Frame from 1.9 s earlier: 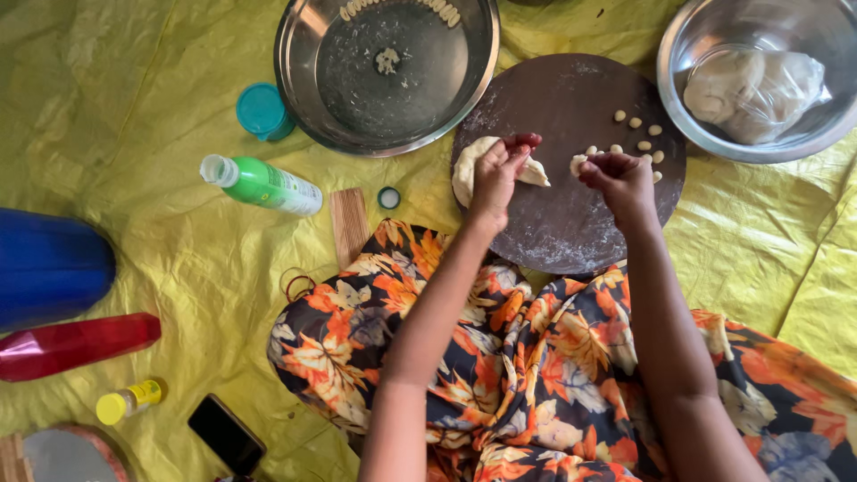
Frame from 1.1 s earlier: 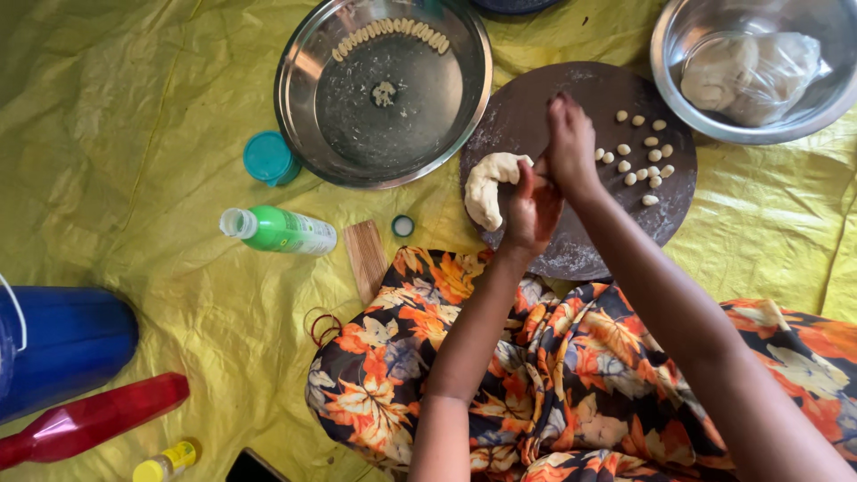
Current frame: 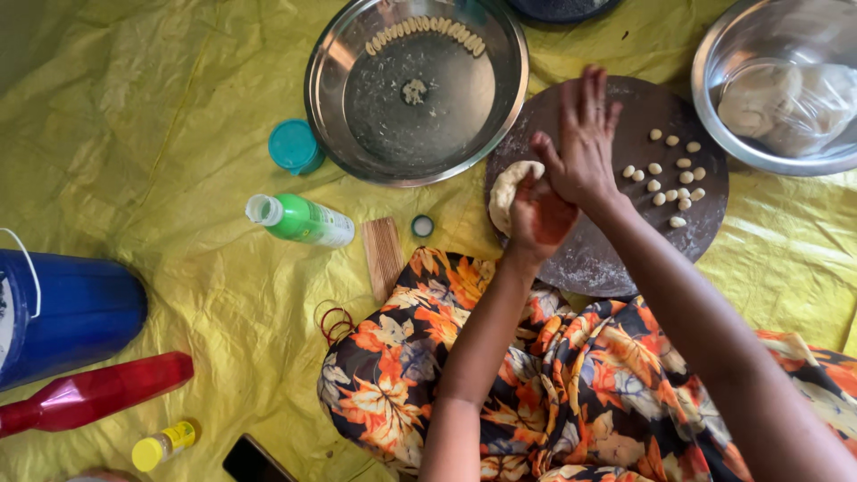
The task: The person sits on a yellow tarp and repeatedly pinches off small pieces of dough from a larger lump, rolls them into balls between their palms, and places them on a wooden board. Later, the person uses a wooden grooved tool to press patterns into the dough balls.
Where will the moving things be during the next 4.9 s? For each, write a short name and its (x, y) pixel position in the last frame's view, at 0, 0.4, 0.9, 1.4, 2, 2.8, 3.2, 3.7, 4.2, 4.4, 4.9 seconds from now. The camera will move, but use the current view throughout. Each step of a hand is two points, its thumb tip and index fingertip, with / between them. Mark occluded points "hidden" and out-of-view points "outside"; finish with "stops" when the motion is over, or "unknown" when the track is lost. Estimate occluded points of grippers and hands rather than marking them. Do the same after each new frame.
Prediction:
small dough ball: hidden hidden hidden hidden hidden (560, 193) (569, 191) (563, 191) (602, 183) (623, 178) (623, 178)
left hand: (524, 162)/(571, 144) (508, 168)/(576, 126) (512, 161)/(574, 122) (495, 158)/(560, 115) (487, 158)/(550, 118) (486, 166)/(531, 120) (516, 153)/(571, 127) (501, 159)/(531, 134) (458, 168)/(484, 137) (575, 180)/(554, 135) (547, 219)/(583, 186)
right hand: (537, 136)/(573, 77) (497, 159)/(529, 98) (470, 200)/(495, 131) (467, 213)/(485, 136) (485, 174)/(502, 84) (464, 248)/(469, 174) (605, 110)/(599, 96) (573, 198)/(564, 184) (593, 189)/(599, 170) (568, 202)/(576, 174) (582, 230)/(595, 237)

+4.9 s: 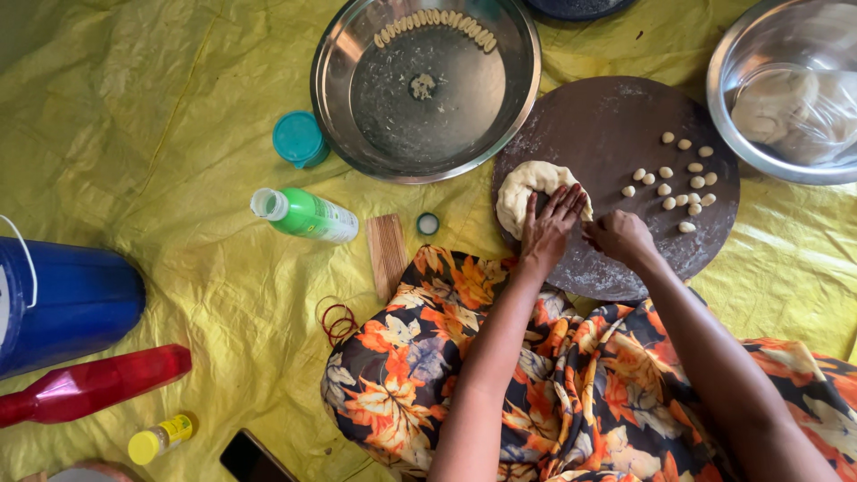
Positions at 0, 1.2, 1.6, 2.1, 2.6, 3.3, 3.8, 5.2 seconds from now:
small dough ball: hidden hidden hidden hidden hidden (585, 187) (600, 186) (626, 217)
left hand: (547, 226)/(584, 193) (505, 157)/(551, 127) (568, 164)/(612, 148) (563, 152)/(605, 136) (558, 153)/(603, 140) (546, 156)/(586, 136) (546, 155)/(563, 125) (591, 204)/(593, 199)
right hand: (582, 238)/(595, 244) (523, 221)/(553, 175) (588, 116)/(634, 68) (567, 153)/(604, 78) (554, 165)/(583, 85) (710, 117)/(727, 81) (595, 201)/(597, 174) (602, 207)/(602, 195)

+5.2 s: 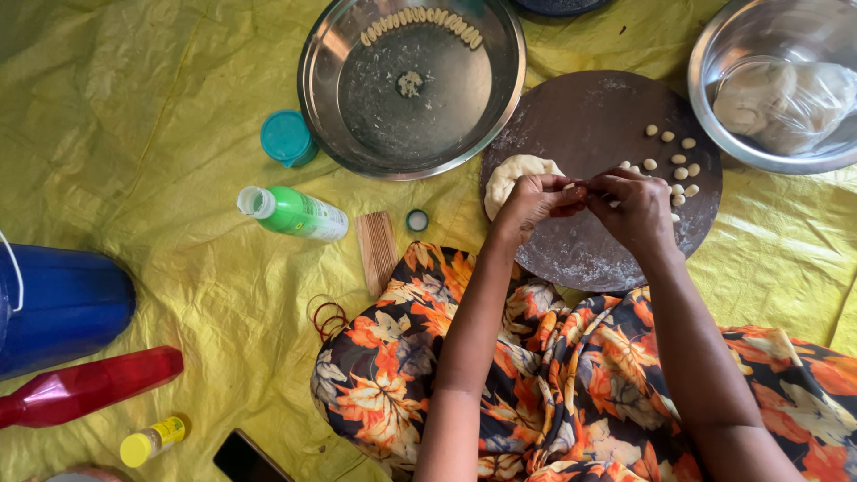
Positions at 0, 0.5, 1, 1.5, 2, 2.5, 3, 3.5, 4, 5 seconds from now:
small dough ball: (613, 202) hidden hidden hidden hidden hidden hidden (580, 178) hidden hidden
left hand: (579, 191)/(582, 187) (517, 163)/(527, 150) (573, 173)/(595, 173) (574, 175)/(603, 165) (578, 176)/(602, 177) (531, 172)/(560, 134) (461, 169)/(485, 139) (507, 151)/(517, 139) (518, 152)/(530, 142) (581, 201)/(584, 194)
right hand: (590, 194)/(589, 181) (623, 170)/(648, 135) (592, 165)/(585, 154) (600, 134)/(607, 118) (600, 144)/(591, 121) (528, 188)/(538, 147) (517, 227)/(502, 191) (583, 184)/(580, 165) (616, 178)/(618, 178) (592, 202)/(589, 193)

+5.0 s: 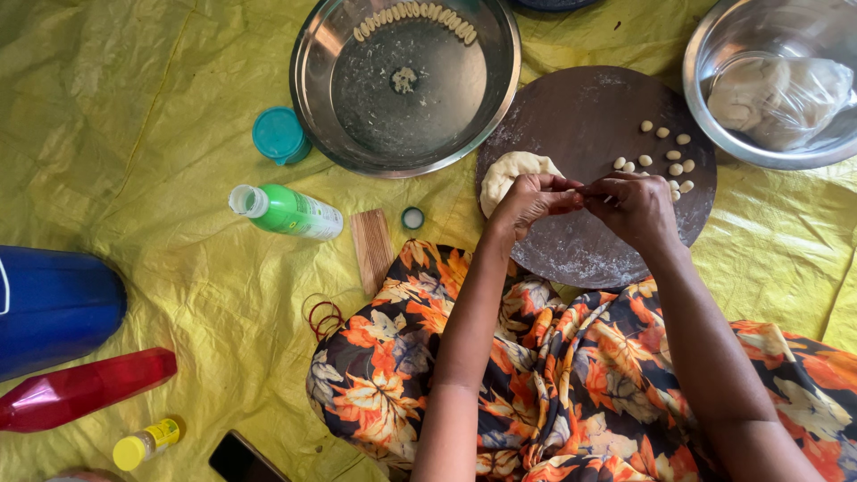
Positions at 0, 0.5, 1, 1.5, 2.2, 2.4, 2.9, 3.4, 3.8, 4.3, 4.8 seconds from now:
left hand: (575, 196)/(578, 189) (528, 166)/(541, 154) (585, 172)/(582, 180) (581, 178)/(607, 173) (457, 167)/(478, 142) (486, 159)/(500, 144) (563, 183)/(552, 173) (550, 177)/(551, 170) (517, 163)/(557, 169) (530, 172)/(553, 177) (545, 173)/(566, 178)
right hand: (586, 197)/(583, 188) (592, 176)/(593, 167) (597, 170)/(582, 161) (593, 146)/(595, 130) (622, 147)/(621, 133) (631, 162)/(631, 145) (570, 199)/(574, 196) (545, 256)/(562, 261) (560, 204)/(573, 204) (562, 202)/(575, 198) (565, 207)/(562, 202)

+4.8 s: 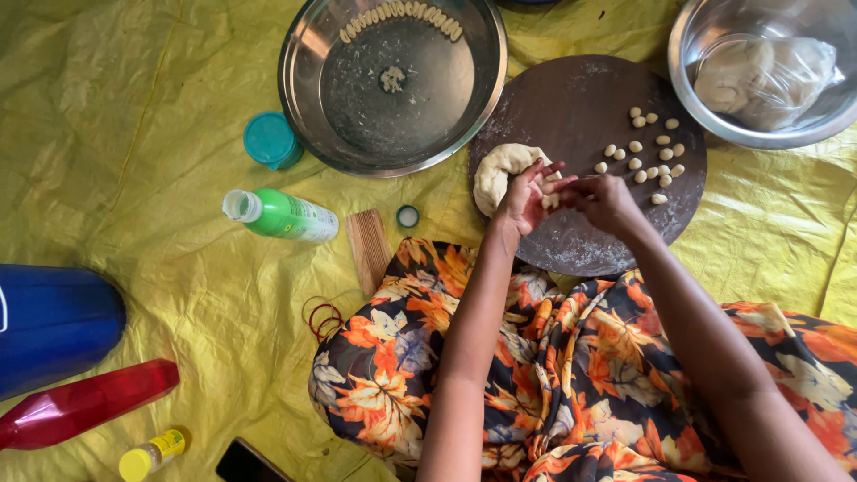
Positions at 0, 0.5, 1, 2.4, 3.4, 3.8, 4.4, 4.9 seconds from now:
small dough ball: (549, 201) hidden hidden hidden hidden (584, 197) (578, 173) (597, 161)
left hand: (539, 165)/(560, 169) (503, 153)/(539, 153) (502, 163)/(550, 142) (547, 141)/(596, 159) (512, 155)/(572, 127) (564, 144)/(619, 152) (526, 138)/(565, 122) (578, 157)/(592, 156)
right hand: (560, 197)/(557, 192) (513, 217)/(514, 160) (511, 217)/(507, 152) (556, 172)/(572, 120) (513, 231)/(512, 143) (656, 127)/(664, 106) (579, 186)/(577, 159) (601, 170)/(602, 152)

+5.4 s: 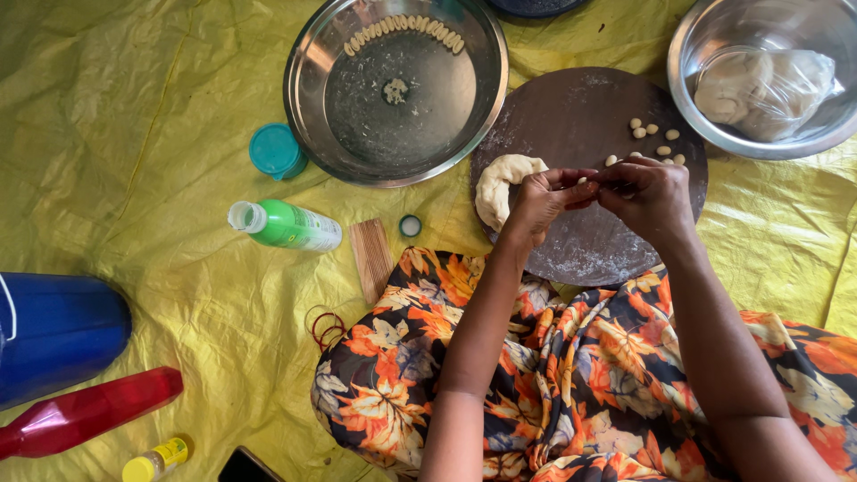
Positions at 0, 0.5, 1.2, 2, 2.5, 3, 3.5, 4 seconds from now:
small dough ball: (585, 181) hidden hidden (518, 201) (562, 183) hidden hidden hidden
left hand: (591, 186)/(592, 176) (539, 166)/(542, 160) (552, 162)/(560, 164) (462, 159)/(494, 132) (545, 163)/(562, 165) (557, 179)/(561, 167) (508, 187)/(511, 160) (492, 162)/(537, 154)
right hand: (600, 188)/(595, 173) (603, 189)/(598, 182) (565, 165)/(556, 150) (530, 218)/(525, 182) (569, 194)/(566, 175) (576, 192)/(575, 187) (561, 219)/(551, 198) (487, 252)/(520, 200)

